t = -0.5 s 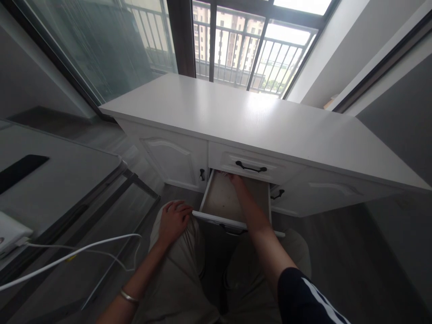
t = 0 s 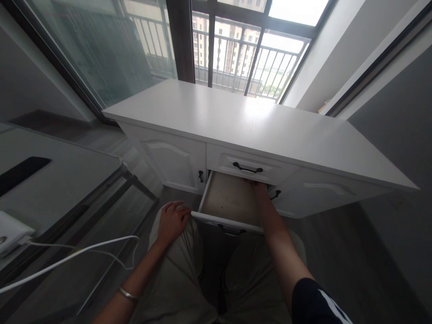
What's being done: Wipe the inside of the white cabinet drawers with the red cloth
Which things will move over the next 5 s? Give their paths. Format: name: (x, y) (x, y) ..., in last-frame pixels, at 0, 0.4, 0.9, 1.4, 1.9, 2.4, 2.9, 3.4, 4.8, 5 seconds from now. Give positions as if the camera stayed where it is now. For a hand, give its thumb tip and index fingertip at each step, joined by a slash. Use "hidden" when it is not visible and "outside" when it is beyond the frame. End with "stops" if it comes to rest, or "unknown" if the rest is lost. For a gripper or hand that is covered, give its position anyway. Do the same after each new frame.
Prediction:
red cloth: (252, 183) (255, 190) (260, 200) (259, 232) (269, 234) (273, 233) (269, 234) (269, 239) (334, 134) (293, 134)
white drawer with black handle: (232, 223) (232, 223) (232, 223) (232, 223) (231, 225) (230, 221) (233, 201) (234, 187) (238, 189) (238, 189)
left hand: (187, 213)/(193, 211) (186, 215)/(192, 212) (182, 213)/(187, 210) (186, 225)/(194, 219) (229, 248)/(235, 241) (237, 237)/(239, 234) (235, 216)/(240, 212) (239, 198)/(243, 190) (182, 202)/(182, 206) (184, 201)/(182, 205)

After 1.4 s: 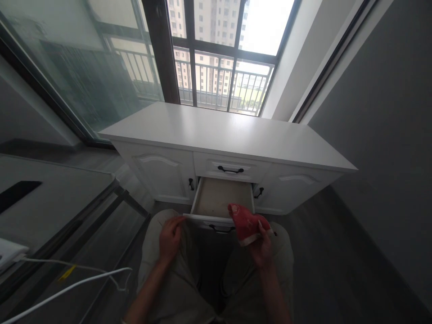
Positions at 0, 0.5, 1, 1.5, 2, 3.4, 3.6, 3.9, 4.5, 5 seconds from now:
red cloth: (247, 224) (254, 223) (258, 222) (255, 224) (254, 228) (288, 134) (262, 138) (236, 142) stops
white drawer with black handle: (221, 222) (222, 223) (222, 221) (223, 202) (222, 190) stops
left hand: (180, 225)/(187, 219) (221, 243)/(227, 237) (229, 234)/(231, 232) (226, 215)/(230, 212) (228, 199)/(232, 192) (175, 207)/(175, 212) (177, 206)/(175, 211) (177, 206)/(177, 212) (181, 206)/(180, 211) (184, 208)/(182, 213)
right hand: (259, 224)/(256, 218) (270, 225)/(266, 221) (273, 223)/(267, 219) (270, 225)/(266, 219) (273, 229)/(268, 222) (285, 134)/(298, 125) unknown

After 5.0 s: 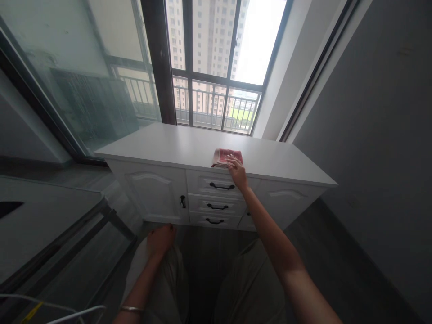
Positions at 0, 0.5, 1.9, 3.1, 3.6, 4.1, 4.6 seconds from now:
left hand: (174, 228)/(172, 233) (176, 222)/(177, 227) (166, 212)/(167, 216) (166, 214)/(168, 219) (162, 213)/(164, 220) (161, 213)/(165, 219) (160, 215)/(166, 217)
right hand: (228, 164)/(224, 161) (251, 216)/(248, 219) (260, 223)/(260, 232) (260, 229)/(258, 234) stops

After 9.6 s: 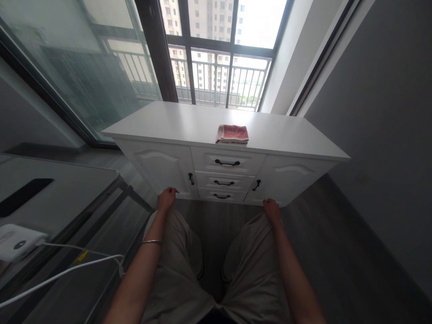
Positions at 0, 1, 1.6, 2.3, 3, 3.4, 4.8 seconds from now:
white drawer with black handle: (227, 162) (227, 162) (227, 162) (227, 162) (227, 162) (227, 162) (226, 183)
left hand: (175, 190)/(178, 193) (179, 192)/(181, 196) (179, 191)/(181, 196) (180, 191)/(182, 196) (180, 191)/(182, 197) (183, 185)/(186, 189) (233, 189)/(231, 193)

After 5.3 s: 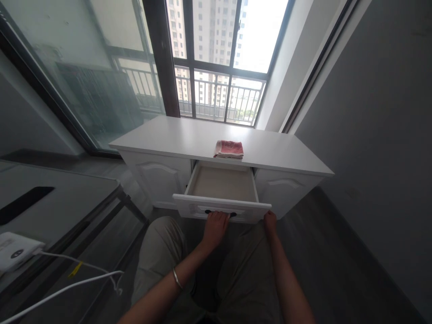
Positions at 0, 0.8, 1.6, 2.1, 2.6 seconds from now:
red cloth: (229, 149) (229, 149) (229, 150) (230, 155) (216, 158)
left hand: (228, 217)/(227, 220) (188, 231)/(195, 225) (174, 226)/(174, 220) stops
right hand: (266, 211)/(264, 214) (283, 190)/(282, 201) (215, 158)/(224, 145) (229, 162)/(222, 151) (217, 164)/(209, 158)

